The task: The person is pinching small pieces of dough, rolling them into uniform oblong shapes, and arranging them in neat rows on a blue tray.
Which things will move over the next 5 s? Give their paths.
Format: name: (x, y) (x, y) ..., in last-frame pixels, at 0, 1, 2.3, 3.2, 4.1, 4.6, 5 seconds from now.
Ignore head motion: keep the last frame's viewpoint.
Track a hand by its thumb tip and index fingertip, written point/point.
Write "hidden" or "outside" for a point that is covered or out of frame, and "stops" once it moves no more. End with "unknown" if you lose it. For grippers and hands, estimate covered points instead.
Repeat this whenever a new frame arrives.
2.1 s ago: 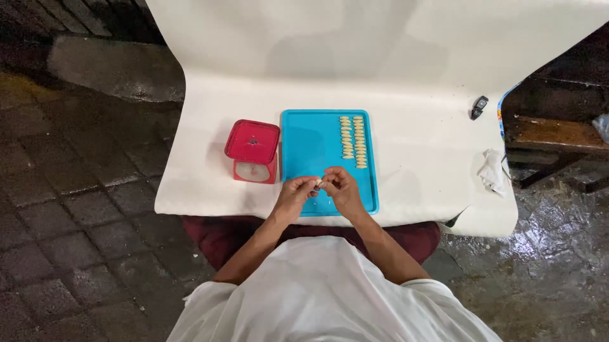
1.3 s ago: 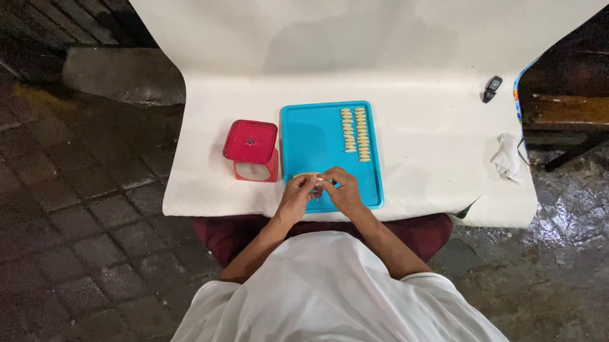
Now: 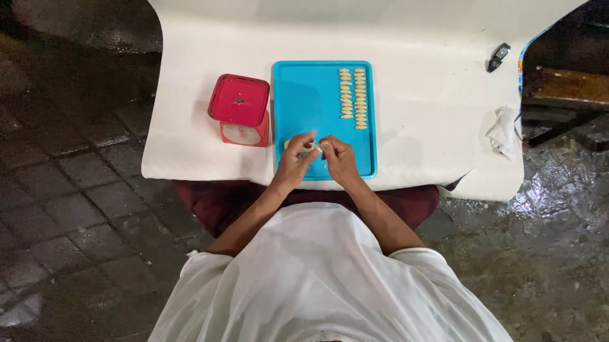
small dough piece: (317, 147) (310, 152) (318, 132) hidden hidden (300, 135) (315, 139)
left hand: (317, 149)/(314, 132) (317, 159)/(310, 151) (312, 130)/(319, 140) (291, 128)/(316, 109) (265, 122)/(299, 101) (268, 116)/(302, 94) (309, 137)/(316, 133)
right hand: (326, 140)/(318, 152) (315, 146)/(312, 154) (322, 132)/(317, 126) (295, 158)/(298, 114) (314, 122)/(313, 95) (304, 147)/(305, 134) (316, 143)/(316, 138)

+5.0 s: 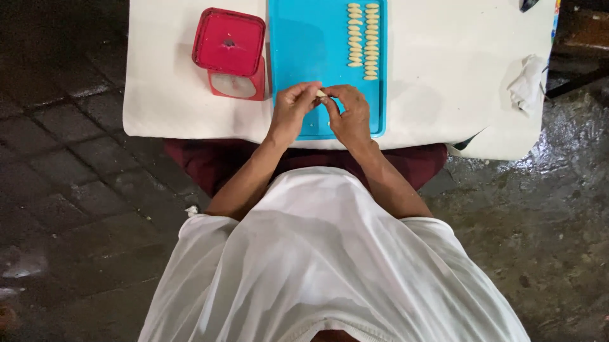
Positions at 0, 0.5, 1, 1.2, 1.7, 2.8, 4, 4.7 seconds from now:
small dough piece: (321, 93) (334, 91) (350, 67) (349, 67) (355, 72) stops
small dough piece: hidden hidden hidden hidden hidden (322, 103) (235, 57) (239, 59)
left hand: (312, 89)/(319, 84) (310, 94)/(314, 90) (279, 106)/(283, 105) (276, 109)/(281, 106) (301, 111)/(300, 100) (313, 96)/(310, 86) (236, 58)/(233, 59) (244, 61)/(243, 59)
right hand: (321, 97)/(322, 92) (336, 93)/(337, 92) (352, 68)/(355, 66) (352, 68)/(356, 66) (329, 98)/(328, 91) (331, 105)/(322, 104) (331, 99)/(324, 111) (332, 103)/(328, 110)

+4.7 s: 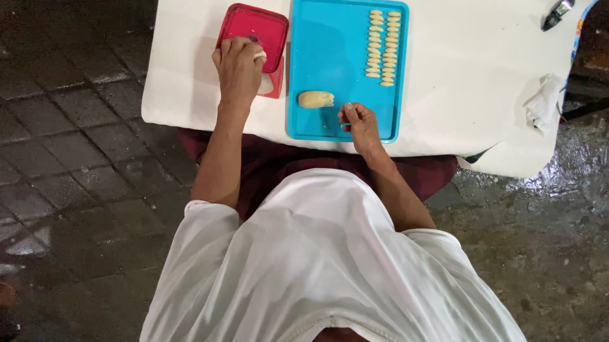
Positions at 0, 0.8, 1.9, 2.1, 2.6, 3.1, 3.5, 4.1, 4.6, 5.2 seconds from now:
small dough piece: (260, 55) (299, 89) (250, 58) (295, 80) (329, 127) (331, 126) (334, 119) (337, 119) (340, 132) (340, 129)
left hand: (265, 57)/(264, 55) (301, 94)/(305, 84) (252, 54)/(248, 57) (293, 82)/(293, 82) (334, 132)/(335, 122) (332, 131)/(328, 125) (331, 118)/(330, 117) (332, 117)/(340, 111) (341, 135)/(340, 127) (336, 131)/(341, 125)
right hand: (347, 105)/(341, 112) (321, 92)/(318, 91) (346, 120)/(343, 116) (340, 115)/(335, 110) (333, 125)/(337, 116) (332, 123)/(333, 129) (337, 116)/(336, 118) (333, 119)/(332, 127) (341, 131)/(336, 131) (343, 129)/(334, 133)

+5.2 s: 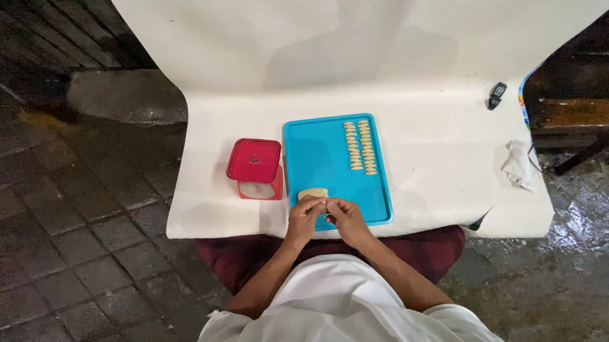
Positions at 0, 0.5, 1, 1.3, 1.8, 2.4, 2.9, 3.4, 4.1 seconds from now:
left hand: (323, 204)/(326, 199) (320, 200)/(324, 201) (323, 203)/(328, 196) (322, 199)/(325, 201) (331, 205)/(328, 212) (324, 204)/(328, 201) (318, 200)/(322, 210) (317, 199)/(317, 197) (322, 201)/(322, 198)
right hand: (328, 201)/(321, 206) (327, 199)/(325, 200) (325, 198)/(328, 194) (325, 201)/(326, 194) (332, 201)/(331, 210) (324, 205)/(323, 209) (317, 209)/(317, 202) (320, 205)/(314, 199) (327, 205)/(325, 200)

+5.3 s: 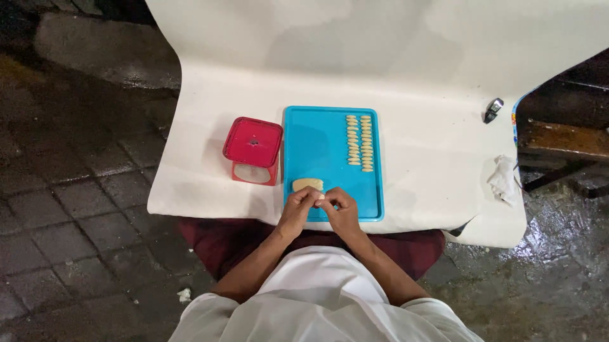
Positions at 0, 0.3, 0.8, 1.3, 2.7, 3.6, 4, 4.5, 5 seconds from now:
right hand: (317, 199)/(321, 203) (320, 198)/(321, 196) (322, 200)/(321, 192) (325, 204)/(327, 200) (317, 204)/(314, 194) (320, 201)/(318, 201) (325, 198)/(320, 196) (323, 198)/(321, 195) (317, 196)/(318, 191)

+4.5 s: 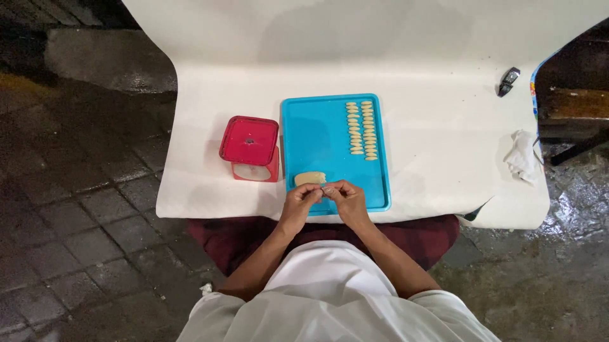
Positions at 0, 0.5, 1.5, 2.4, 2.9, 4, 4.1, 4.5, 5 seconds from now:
left hand: (320, 192)/(322, 189) (315, 187)/(318, 184) (320, 181)/(324, 188) (321, 189)/(320, 186) (320, 186)/(317, 181) (323, 191)/(326, 193) (328, 193)/(329, 192) (321, 191)/(324, 199) (321, 191)/(319, 204)

